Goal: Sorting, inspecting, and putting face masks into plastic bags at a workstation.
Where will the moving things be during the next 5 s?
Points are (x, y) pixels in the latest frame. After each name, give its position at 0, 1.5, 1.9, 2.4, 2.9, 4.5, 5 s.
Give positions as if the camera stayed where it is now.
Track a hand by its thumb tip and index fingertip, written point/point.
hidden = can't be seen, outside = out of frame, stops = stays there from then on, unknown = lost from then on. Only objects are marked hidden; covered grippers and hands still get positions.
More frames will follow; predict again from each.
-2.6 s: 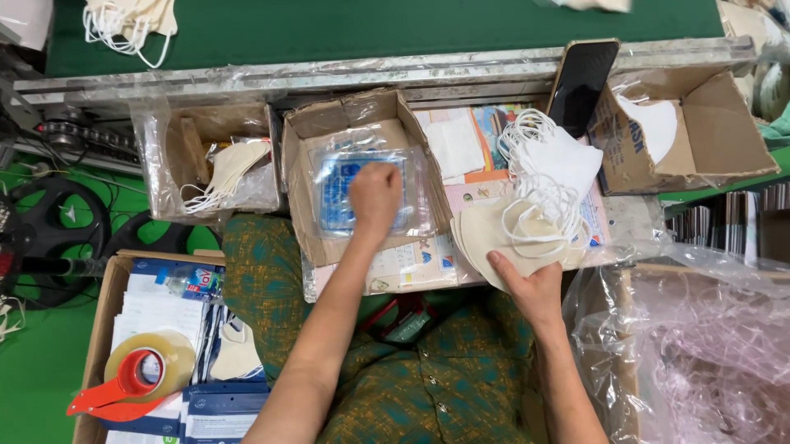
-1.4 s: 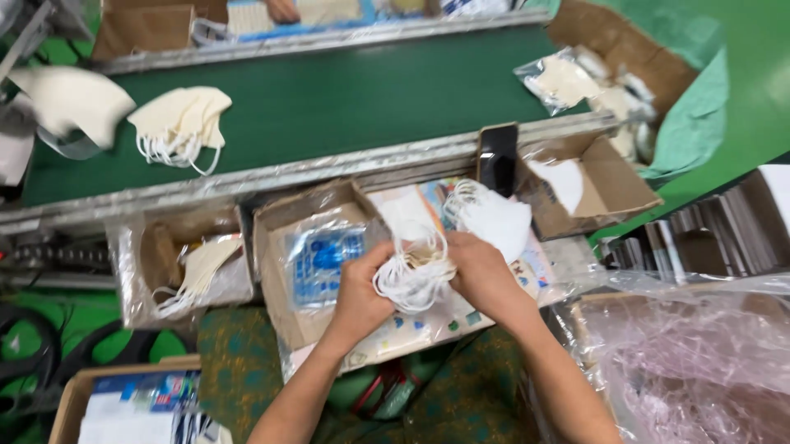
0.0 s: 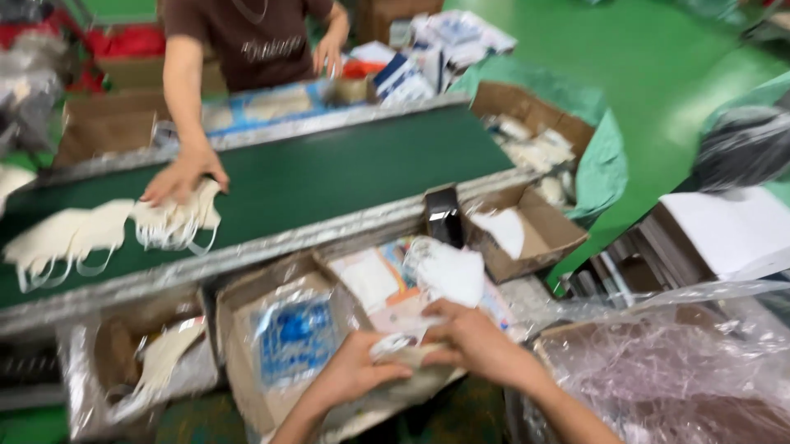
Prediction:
stack of cream face masks: (405, 368) (398, 363) (421, 365) (422, 397) (435, 399) hidden hidden
stack of cream face masks: (68, 237) (68, 237) (68, 237) (68, 237) (68, 237) (68, 237) (167, 192)
clear printed plastic bag: (405, 360) (391, 353) (416, 356) (418, 385) (433, 390) hidden hidden
left hand: (405, 369)/(408, 346) (389, 360)/(366, 300) (407, 360)/(394, 307) (374, 374)/(384, 337) (388, 379)/(376, 384) (249, 241)/(230, 228) (223, 209)/(167, 186)
right hand: (428, 366)/(427, 346) (675, 345)/(663, 334) (576, 368)/(582, 336) (472, 358)/(452, 342) (493, 383)/(515, 392) unknown

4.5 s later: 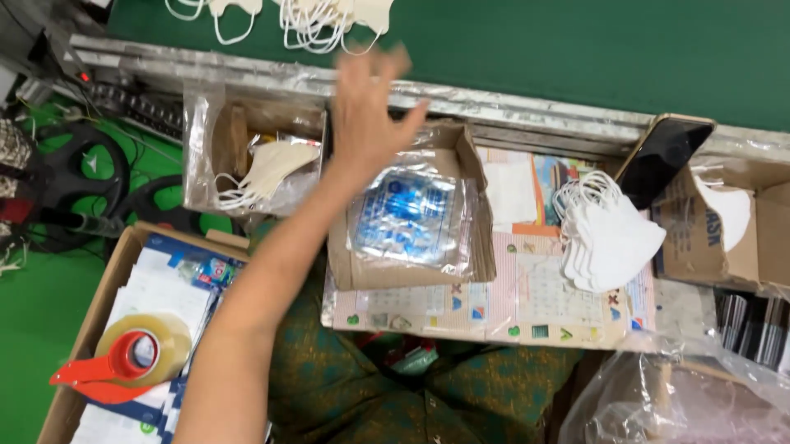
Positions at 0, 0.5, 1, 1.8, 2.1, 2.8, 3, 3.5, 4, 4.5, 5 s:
stack of cream face masks: (333, 17) outside outside (538, 393) outside (482, 382) (490, 359) (476, 368) (523, 355) (501, 366) (445, 371)
clear printed plastic bag: (405, 216) (405, 216) (405, 216) (405, 216) (405, 216) (405, 216) (405, 216) (405, 216) (390, 221) (395, 215) (491, 274)
left hand: (419, 101)/(404, 72) (397, 34)/outside (359, 61)/(361, 23) (470, 320)/(475, 284) (425, 354)/(457, 289) (459, 336)/(471, 315) (482, 352)/(481, 299) (485, 353)/(490, 325) (443, 219)/(437, 215) (426, 218)/(423, 215) (471, 286)/(466, 240)

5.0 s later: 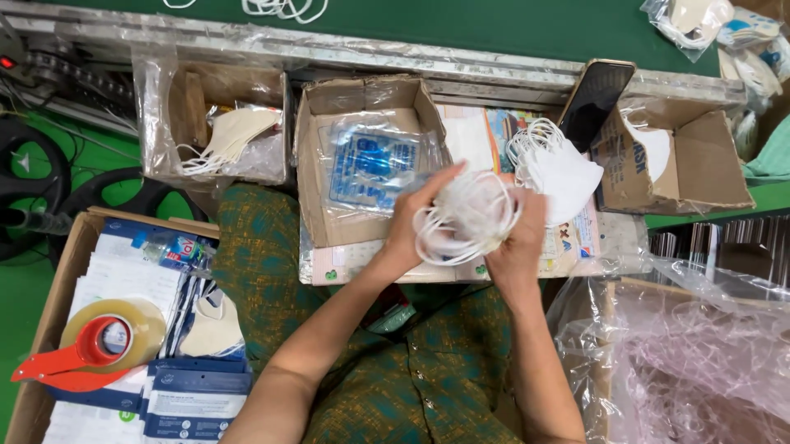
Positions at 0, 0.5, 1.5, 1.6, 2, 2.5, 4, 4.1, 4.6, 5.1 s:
stack of cream face masks: (469, 217) (526, 261) (498, 278) (499, 277) (521, 309) (558, 282) outside stops
clear printed plastic bag: (467, 207) (522, 256) (492, 267) (493, 265) (505, 301) (530, 279) outside stops
clear printed plastic bag: (374, 170) (374, 170) (374, 170) (374, 170) (374, 170) (374, 170) (374, 170) (374, 170) (361, 164) (357, 170)
left hand: (456, 207)/(447, 166) (495, 272)/(503, 201) (483, 261)/(498, 228) (482, 255)/(494, 212) (499, 294)/(521, 245) (511, 273)/(524, 225) (367, 117)/(359, 90) (366, 128)/(360, 104) (372, 194)/(380, 154) (372, 35)/outside
right hand: (466, 219)/(476, 197) (533, 286)/(550, 274) (518, 259)/(519, 244) (551, 232)/(560, 221) (535, 257)/(545, 253) (722, 400)/(736, 387) (617, 85)/(640, 66) (579, 106)/(597, 75) (476, 197)/(471, 187) (478, 192)/(474, 180)

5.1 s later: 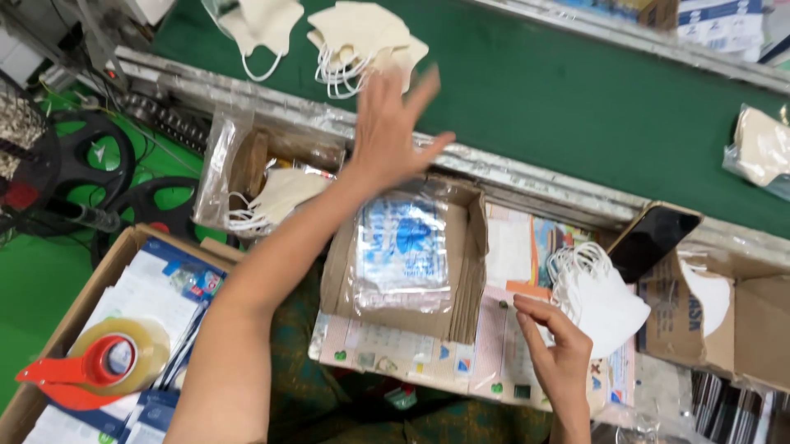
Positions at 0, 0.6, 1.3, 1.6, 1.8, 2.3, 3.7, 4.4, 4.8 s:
stack of cream face masks: (365, 43) (407, 64) outside (668, 424) (560, 372) (499, 410) (515, 371) (508, 406) (552, 393)
clear printed plastic bag: (401, 250) (401, 250) (401, 250) (401, 250) (401, 250) (401, 250) (437, 269) (496, 359) (536, 368)
left hand: (448, 140)/(438, 91) (381, 92)/(390, 59) (460, 370)/(480, 328) (501, 386)/(506, 325) (529, 438)/(538, 366) (486, 395)/(501, 358) (460, 299)/(461, 298) (490, 360)/(507, 321) (509, 417)/(540, 355)
right hand: (522, 315)/(520, 300) (474, 281)/(491, 248) (576, 430)/(573, 381) (648, 408)/(667, 390) (585, 404)/(619, 388) (496, 398)/(510, 364) (484, 377)/(514, 350) (500, 370)/(518, 357) (549, 405)/(567, 392)

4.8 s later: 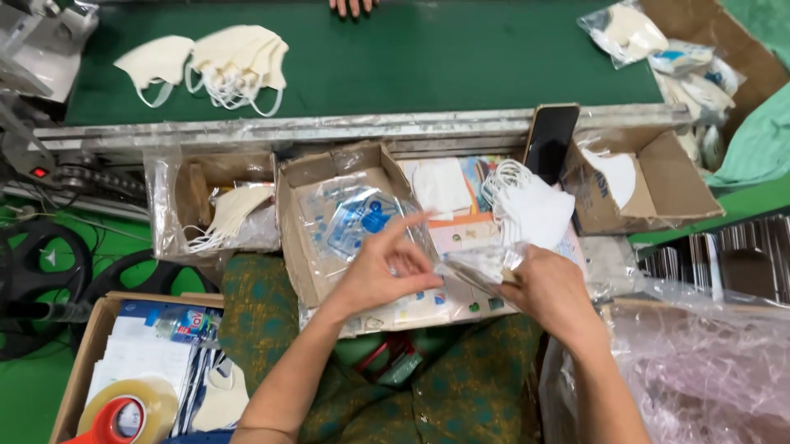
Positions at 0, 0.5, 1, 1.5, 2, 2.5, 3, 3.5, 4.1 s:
stack of cream face masks: (484, 266) (467, 275) (463, 320) (484, 316) (474, 317) (489, 311) (484, 330) (485, 319) (673, 32)
clear printed plastic bag: (479, 266) (470, 271) (469, 309) (488, 298) (472, 302) (489, 298) (485, 318) (486, 311) (672, 37)
left hand: (450, 289)/(461, 237) (471, 296)/(479, 273) (472, 300)/(480, 279) (481, 294)/(493, 242) (472, 303)/(475, 249) (481, 294)/(484, 243) (450, 284)/(471, 269) (462, 286)/(446, 271) (414, 226)/(404, 199)
right hand: (493, 285)/(502, 269) (473, 278)/(470, 274) (477, 300)/(485, 287) (520, 263)/(519, 246) (703, 312)/(710, 308) (653, 338)/(658, 321) (545, 316)/(531, 293) (546, 306)/(560, 319) (581, 187)/(589, 165)

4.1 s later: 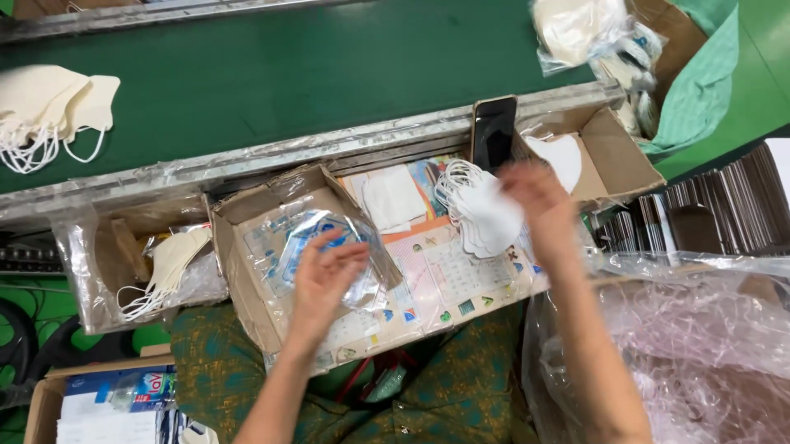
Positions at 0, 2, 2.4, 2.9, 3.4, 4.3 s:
stack of cream face masks: (49, 109) (171, 75) (368, 248) (528, 266) (440, 318) (435, 324)
left hand: (358, 260)/(344, 231) (227, 109)/(176, 70) (356, 255)/(363, 224) (373, 297)/(376, 267) (433, 321)/(421, 287) (438, 344)/(442, 336)
right hand: (518, 190)/(523, 167) (637, 286)/(640, 269) (433, 252)/(443, 177) (515, 270)/(526, 253) (465, 308)/(518, 252) (436, 343)/(430, 295)

